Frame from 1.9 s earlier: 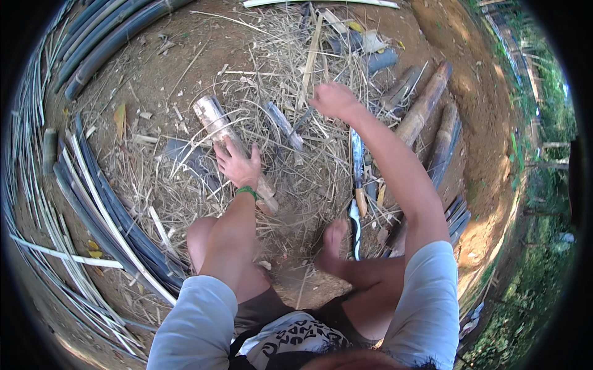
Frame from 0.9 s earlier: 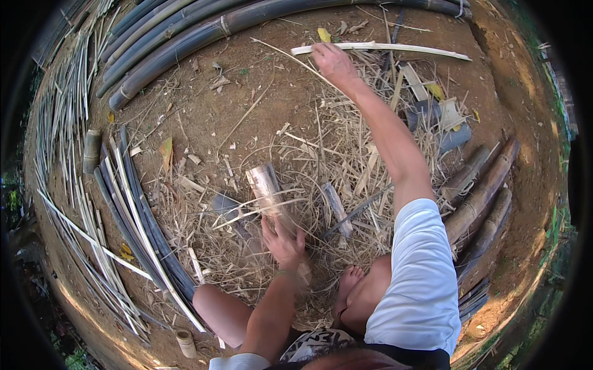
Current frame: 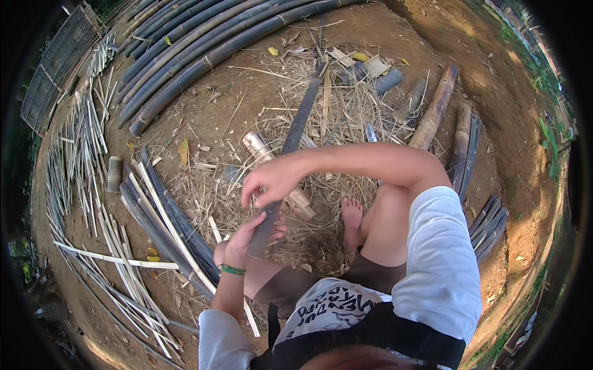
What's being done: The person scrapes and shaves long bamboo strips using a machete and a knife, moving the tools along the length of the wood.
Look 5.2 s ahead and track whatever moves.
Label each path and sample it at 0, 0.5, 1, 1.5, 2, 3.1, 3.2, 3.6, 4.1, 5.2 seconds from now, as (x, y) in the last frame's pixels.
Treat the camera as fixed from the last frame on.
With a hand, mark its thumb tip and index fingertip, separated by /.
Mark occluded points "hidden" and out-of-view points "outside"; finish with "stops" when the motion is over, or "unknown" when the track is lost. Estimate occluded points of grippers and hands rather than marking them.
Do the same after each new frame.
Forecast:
split bamboo slat with dark skin and pale inside: (294, 139) (277, 146) (245, 174) (258, 176) (260, 186) (250, 209) (251, 202) (268, 232) (269, 286) outside
machete with wooden handle: (372, 135) (372, 135) (372, 135) (380, 166) (385, 188) (384, 192) (391, 194) (377, 219) (312, 299) (233, 307)
left hand: (263, 210)/(276, 208) (297, 220)/(301, 217) (278, 213)/(285, 212) (286, 213)/(296, 211) (294, 214)/(294, 223) (275, 235)/(274, 234) (278, 231)/(278, 229) (299, 270)/(301, 269) (298, 336)/(287, 321) unknown
right hand: (258, 202)/(249, 201) (380, 211)/(386, 211) (389, 203)/(396, 202) (402, 162)/(411, 165) (377, 196)/(385, 187) (379, 191)/(383, 186) (386, 183)/(389, 182) (381, 173)/(384, 178) (319, 252)/(323, 254) (293, 338)/(295, 336)

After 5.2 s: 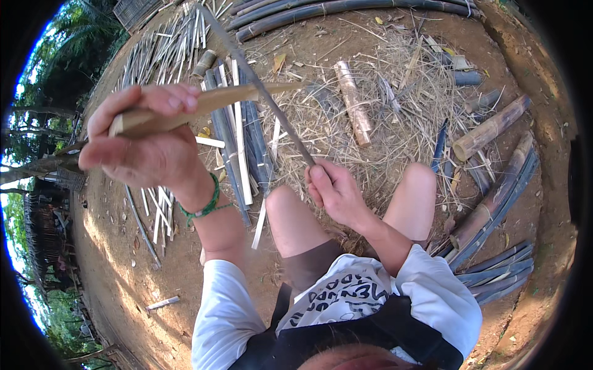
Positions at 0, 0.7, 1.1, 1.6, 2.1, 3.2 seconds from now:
split bamboo slat with dark skin and pale inside: (227, 95) (299, 65) (303, 58) (280, 51) (201, 85) (188, 66)
machete with wooden handle: (276, 111) (295, 93) (290, 88) (287, 110) (316, 150) (296, 185)
left hand: (85, 186)/(128, 89) (135, 103)/(211, 38) (128, 106)/(209, 37) (117, 36)/(190, 14) unknown
right hand: (312, 168)/(312, 183) (316, 142)/(316, 165) (314, 142)/(310, 161) (306, 133)/(308, 154) (329, 168)/(332, 187) (298, 193)/(308, 197)

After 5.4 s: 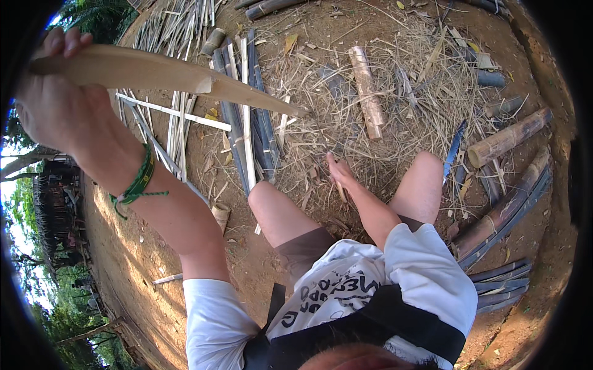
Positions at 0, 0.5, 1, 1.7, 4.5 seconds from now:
split bamboo slat with dark skin and pale inside: (190, 79) (172, 72) (201, 112) (225, 136) hidden
machete with wooden handle: (324, 143) (291, 110) (235, 112) (268, 136) (371, 162)
right hand: (331, 154)/(335, 173) (309, 154)/(308, 178) (275, 176)/(280, 189) (291, 166)/(294, 182) (369, 178)/(373, 192)

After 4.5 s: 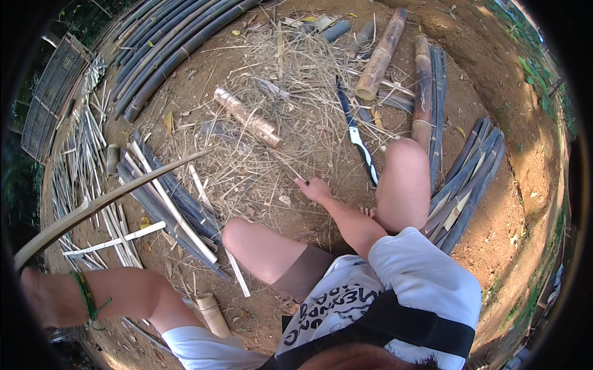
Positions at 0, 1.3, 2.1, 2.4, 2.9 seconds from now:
split bamboo slat with dark skin and pale inside: hidden (199, 156) (225, 151) (228, 145) (184, 142)
machete with wooden handle: (289, 167) (188, 144) (214, 164) (221, 147) (211, 167)
right hand: (297, 180)/(310, 189) (256, 200)/(262, 223) (246, 187)/(257, 206) (246, 171)/(262, 193) (244, 175)/(263, 202)

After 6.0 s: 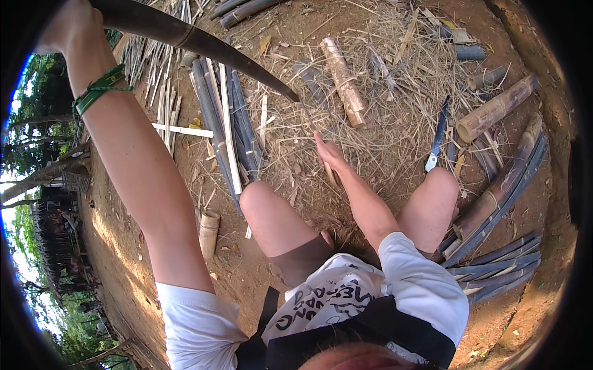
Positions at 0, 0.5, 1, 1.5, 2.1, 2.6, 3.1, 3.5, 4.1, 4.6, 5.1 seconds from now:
split bamboo slat with dark skin and pale inside: hidden (182, 51) (180, 119) (193, 140) (227, 156) (270, 179) (282, 210) (293, 227) (311, 201) (276, 181) (261, 149)
machete with wooden handle: (310, 123) (327, 125) (286, 129) (279, 129) (273, 144) (281, 151) (249, 156) (278, 158) (301, 161) (249, 148) (235, 138)
right hand: (316, 134)/(321, 159) (333, 144)/(332, 166) (303, 165)/(309, 185) (294, 159)/(302, 182) (303, 180)/(312, 198) (315, 189)/(326, 210) (307, 230)/(311, 233) (319, 202)/(327, 216) (326, 193)/(334, 213) (312, 201)/(318, 212) (300, 197)/(306, 213)

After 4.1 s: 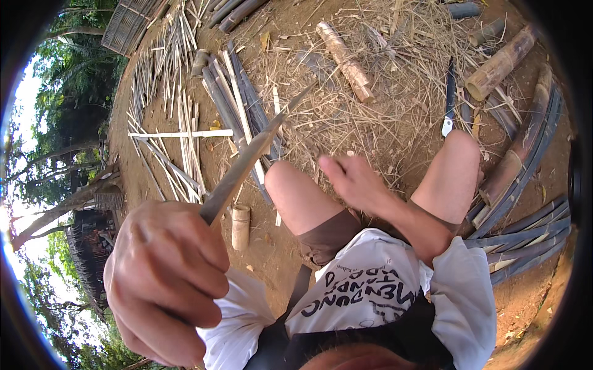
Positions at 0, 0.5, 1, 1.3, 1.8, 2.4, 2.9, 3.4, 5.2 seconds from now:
split bamboo slat with dark skin and pale inside: (257, 148) (240, 143) (227, 122) (230, 123) (235, 127) (235, 118) (214, 129) (198, 110) (165, 86)
machete with wooden handle: (295, 137) (248, 135) (232, 128) (287, 115) (281, 122) (287, 110) (309, 113) (305, 104) (316, 97)
left hand: (185, 350)/(162, 314) (155, 353)/(139, 300) (99, 313)/(99, 262) (104, 319)/(102, 265) (128, 312)/(121, 293) (110, 302)/(109, 287) (100, 282)/(96, 265) (47, 215)/(64, 198) (39, 132)/(50, 108)
right hand: (322, 162)/(337, 182) (312, 172)/(324, 184) (297, 169)/(310, 186) (315, 148)/(324, 166) (312, 142)/(330, 164) (319, 138)/(329, 153) (329, 136)/(340, 152) (321, 123)/(330, 147) (322, 105)/(330, 126)

